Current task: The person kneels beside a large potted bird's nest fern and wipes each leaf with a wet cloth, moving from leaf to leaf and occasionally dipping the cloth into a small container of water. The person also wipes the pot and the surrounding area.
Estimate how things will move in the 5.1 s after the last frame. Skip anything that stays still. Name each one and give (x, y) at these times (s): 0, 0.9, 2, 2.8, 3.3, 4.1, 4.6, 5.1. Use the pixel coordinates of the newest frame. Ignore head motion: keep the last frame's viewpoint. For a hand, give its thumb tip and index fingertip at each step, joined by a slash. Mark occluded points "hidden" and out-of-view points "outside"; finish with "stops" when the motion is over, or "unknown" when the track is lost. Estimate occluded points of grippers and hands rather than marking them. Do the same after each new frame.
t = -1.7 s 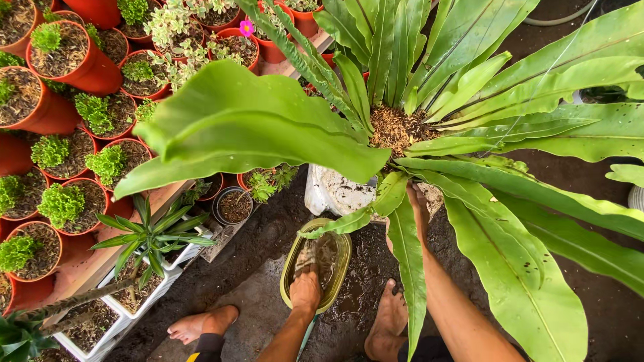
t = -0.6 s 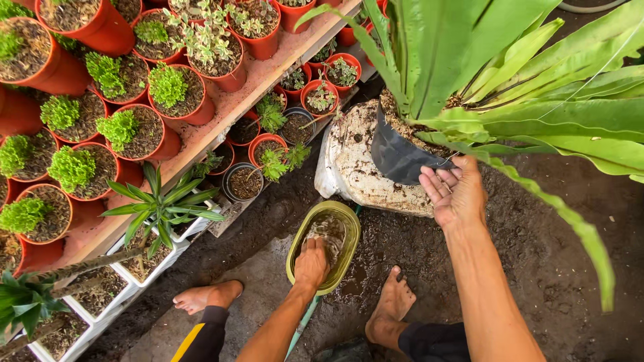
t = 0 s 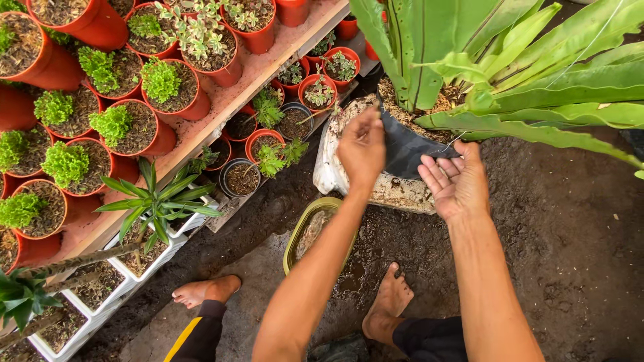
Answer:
bird's nest fern in black pot: (428, 111) (431, 109) (432, 111) (435, 113) (435, 109) (457, 104) (444, 110) (425, 98)
small brown wiping cloth: (375, 109) (375, 118) (371, 149) (395, 112) (437, 145) (401, 159) (383, 130) hidden
left hand: (376, 124)/(375, 112) (374, 131)/(377, 126) (373, 157)/(371, 156) (392, 134)/(395, 121) (418, 162)/(433, 152) (386, 165)/(395, 162) (387, 146)/(387, 135) (373, 113)/(364, 107)
right hand: (459, 141)/(452, 153) (469, 132)/(456, 138) (467, 132)/(450, 142) (471, 135)/(453, 144) (473, 132)/(453, 144) (495, 141)/(473, 160) (477, 141)/(455, 153) (421, 147)/(410, 146)

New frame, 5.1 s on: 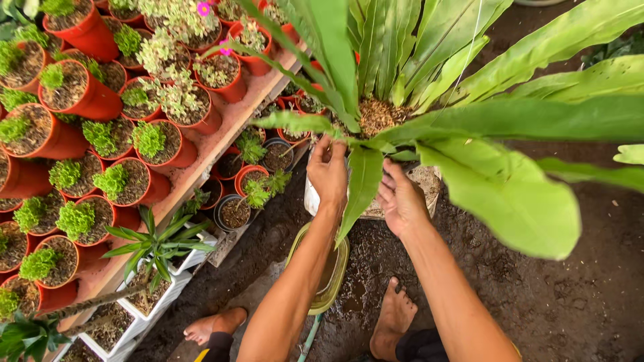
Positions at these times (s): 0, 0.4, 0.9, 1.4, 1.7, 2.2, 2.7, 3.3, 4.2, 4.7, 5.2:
bird's nest fern in black pot: (384, 121) (381, 126) (377, 125) (383, 135) (387, 123) (396, 121) (393, 122) (388, 126) (385, 126) stops
small brown wiping cloth: hidden hidden hidden hidden (376, 186) (374, 184) (361, 180) (336, 158) (342, 139) (346, 126) (353, 133)
left hand: (339, 140)/(333, 135) (335, 154)/(325, 144) (330, 155)/(324, 139) (337, 147)/(332, 134) (368, 191)/(374, 182) (361, 187)/(372, 181) (355, 185)/(365, 179) (337, 169)/(340, 162) (319, 268)/(317, 263) (352, 145)/(348, 134) (351, 145)/(350, 138)
right hand: (387, 165)/(381, 164) (452, 170)/(430, 158) (435, 164)/(411, 162) (414, 155)/(410, 168) (425, 148)/(415, 162) (430, 148)/(419, 162) (432, 147)/(413, 164) (424, 146)/(410, 164) (420, 148)/(410, 164) stops

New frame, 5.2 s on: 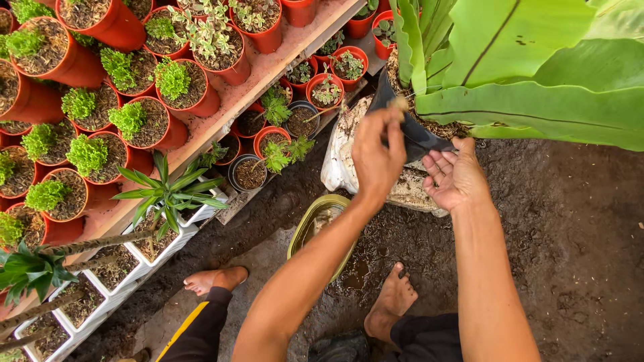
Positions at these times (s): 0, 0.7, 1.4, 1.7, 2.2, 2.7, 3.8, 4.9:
bird's nest fern in black pot: (425, 104) (427, 103) (424, 103) (421, 105) (417, 101) (396, 95) (406, 98) (408, 85)
small brown wiping cloth: (399, 105) (388, 64) (409, 157) (367, 126) (373, 148) hidden hidden hidden
left hand: (393, 118)/(393, 111) (379, 79)/(382, 66) (397, 163)/(411, 157) (361, 140)/(366, 133) (373, 151)/(377, 150) (360, 132)/(356, 126) (331, 104)/(334, 101) (427, 180)/(427, 174)
right hand: (459, 133)/(441, 150) (464, 134)/(447, 152) (460, 131)/(443, 148) (459, 133)/(441, 149) (455, 133)/(439, 142) (414, 143)/(402, 146) (434, 147)/(419, 143) (429, 145)/(423, 143)

